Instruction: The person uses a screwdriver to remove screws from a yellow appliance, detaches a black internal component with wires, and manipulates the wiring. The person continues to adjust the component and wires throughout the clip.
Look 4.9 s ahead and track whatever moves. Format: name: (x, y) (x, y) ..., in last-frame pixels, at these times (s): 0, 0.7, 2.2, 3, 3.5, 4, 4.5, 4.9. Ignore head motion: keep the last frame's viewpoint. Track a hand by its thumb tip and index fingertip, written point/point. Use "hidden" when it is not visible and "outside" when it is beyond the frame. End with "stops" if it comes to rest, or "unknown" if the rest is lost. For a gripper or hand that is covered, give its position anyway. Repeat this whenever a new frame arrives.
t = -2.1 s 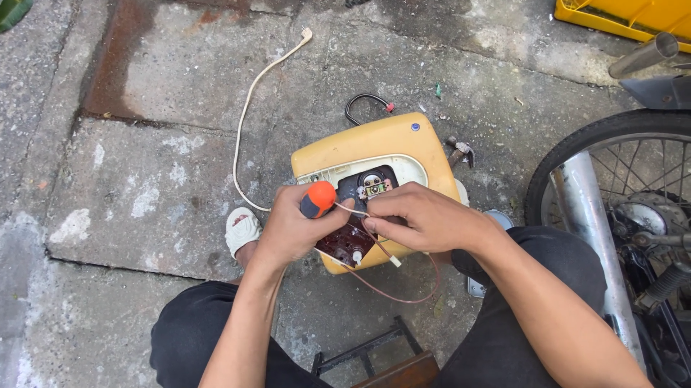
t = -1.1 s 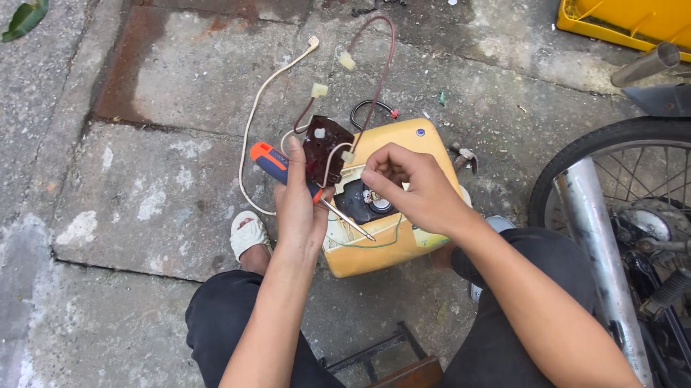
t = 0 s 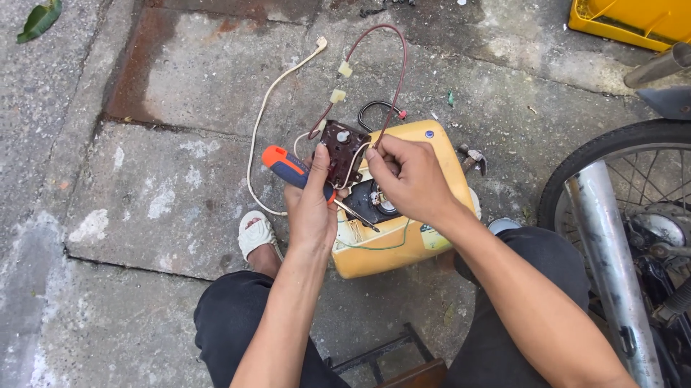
orange and blue screwdriver: (315, 186) (321, 183) (319, 189) (296, 196) (303, 195) (315, 201) (320, 203) (321, 202)
dark thermostat component with wires: (341, 153) (347, 149) (348, 156) (342, 162) (346, 159) (357, 168) stops
left hand: (324, 147)/(328, 156) (326, 144)/(332, 154) (325, 153)/(332, 161) (329, 168)/(320, 163) (319, 159)/(324, 170) (335, 158)/(338, 174) (338, 166)/(346, 184) (342, 163)/(350, 182)
right hand: (373, 151)/(382, 174) (378, 146)/(389, 170) (382, 156)/(392, 183) (376, 176)/(376, 176) (383, 167)/(378, 178) (388, 159)/(372, 145) (387, 147)/(376, 158) (386, 147)/(379, 156)

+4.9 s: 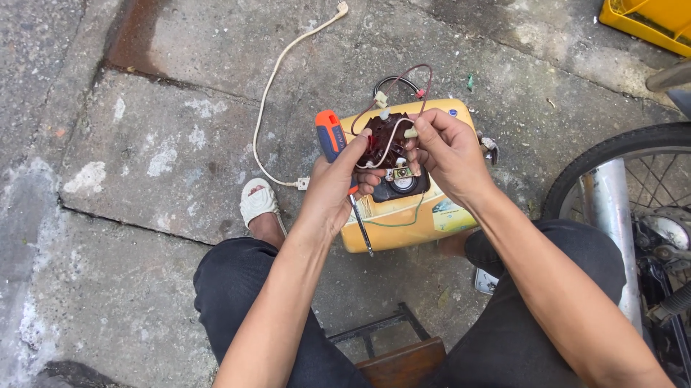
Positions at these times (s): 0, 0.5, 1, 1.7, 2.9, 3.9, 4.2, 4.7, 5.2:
orange and blue screwdriver: (343, 172) (350, 171) (346, 165) (340, 167) (334, 166) (326, 162) (325, 164) (327, 163) (345, 173)
dark thermostat component with wires: (385, 141) (396, 137) (399, 130) (416, 123) (418, 126) (409, 164) (409, 173) (411, 181) (416, 186)
left hand: (370, 134)/(374, 156) (375, 134)/(377, 156) (379, 135)/(371, 140) (373, 145)/(384, 129) (374, 138)/(380, 120) (369, 150)/(371, 119) (372, 160)/(376, 134) (373, 163)/(381, 141) (399, 184)/(396, 151)
right hand: (418, 121)/(408, 131) (428, 115)/(414, 120) (442, 120)/(423, 99) (463, 113)/(447, 83) (457, 132)/(460, 107) (451, 168)/(451, 188) (452, 174)/(450, 193) (453, 195)/(454, 201) (437, 177)/(442, 192)

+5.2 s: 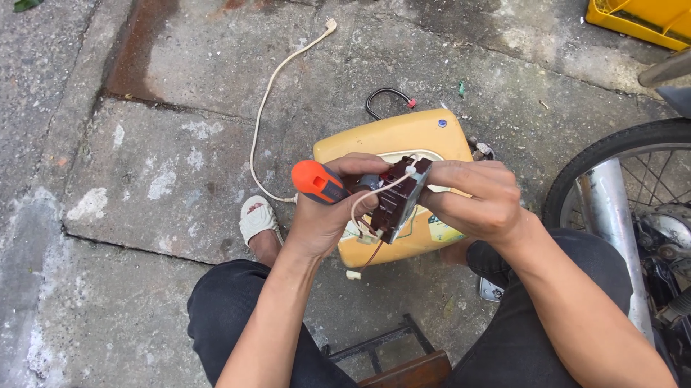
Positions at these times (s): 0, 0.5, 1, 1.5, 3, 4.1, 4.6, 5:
orange and blue screwdriver: (328, 189) (330, 183) (324, 177) (326, 176) (313, 174) (316, 180) (319, 178) (320, 185)
dark thermostat component with wires: (398, 197) (392, 199) (386, 191) (381, 168) (399, 137) (386, 165) (391, 182) (391, 194)
left hand: (381, 197)/(378, 164) (377, 183)/(384, 160) (355, 165)/(366, 153) (345, 146)/(358, 130) (346, 149)/(347, 143) (348, 164)/(348, 160) (356, 170)/(354, 172) (358, 178)/(354, 184)
right hand: (419, 188)/(425, 202) (409, 198)/(417, 212) (413, 204)/(417, 216) (415, 194)/(417, 195) (433, 141)/(435, 130) (428, 187)/(427, 147) (430, 210)/(416, 154) (426, 219)/(418, 171)

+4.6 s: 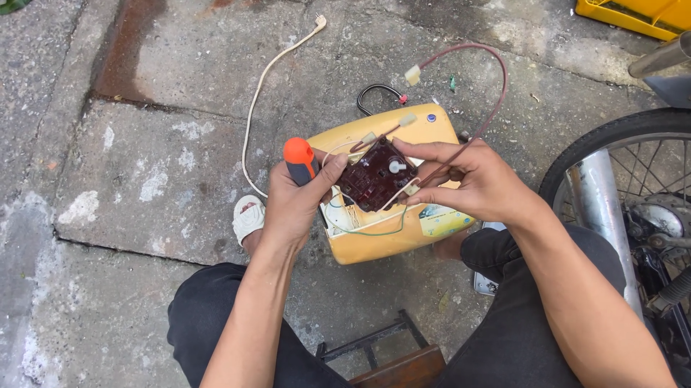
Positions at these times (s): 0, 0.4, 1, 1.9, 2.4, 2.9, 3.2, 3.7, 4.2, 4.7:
orange and blue screwdriver: (304, 172) (306, 180) (310, 184) (319, 180) (290, 219) (296, 198) (319, 149) (289, 137) (230, 165) (262, 178)
dark thermostat component with wires: (377, 175) (377, 187) (383, 198) (591, 200) (511, 272) (490, 249) hidden hidden hidden hidden
left hand: (341, 163)/(340, 166) (344, 172)/(340, 178) (349, 180)/(345, 184) (340, 161)/(344, 164) (307, 196)/(304, 202) (300, 172)/(301, 186) (343, 152)/(329, 142) (311, 146)/(304, 127) (251, 171)/(249, 168) (287, 181)/(278, 182)
right hand: (416, 202)/(400, 146) (413, 211)/(403, 163) (418, 218)/(406, 177) (620, 213)/(656, 163) (517, 273)/(526, 270) (500, 245)/(507, 242) (526, 253)/(538, 244) outside/(689, 231) (428, 152)/(421, 142) (415, 244)/(412, 239)

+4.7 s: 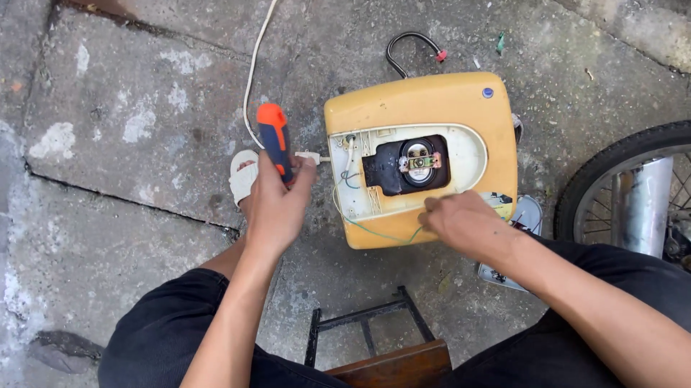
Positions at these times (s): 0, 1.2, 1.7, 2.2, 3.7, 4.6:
orange and blue screwdriver: (280, 156) (336, 162) (330, 160) (327, 163) (625, 313) (513, 304)
yellow water heater appliance: (420, 161) (422, 161) (417, 161) (415, 161) (421, 167) (404, 153)
left hand: (311, 164)/(298, 161) (349, 182)/(329, 181) (338, 177)/(329, 174) (325, 183)/(321, 181) (393, 209)/(399, 185) (320, 193)/(335, 186)
right hand: (442, 244)/(438, 237) (426, 236)/(433, 243) (448, 230)/(452, 234) (478, 212)/(482, 213) (647, 324)/(629, 317) (500, 310)/(506, 307)

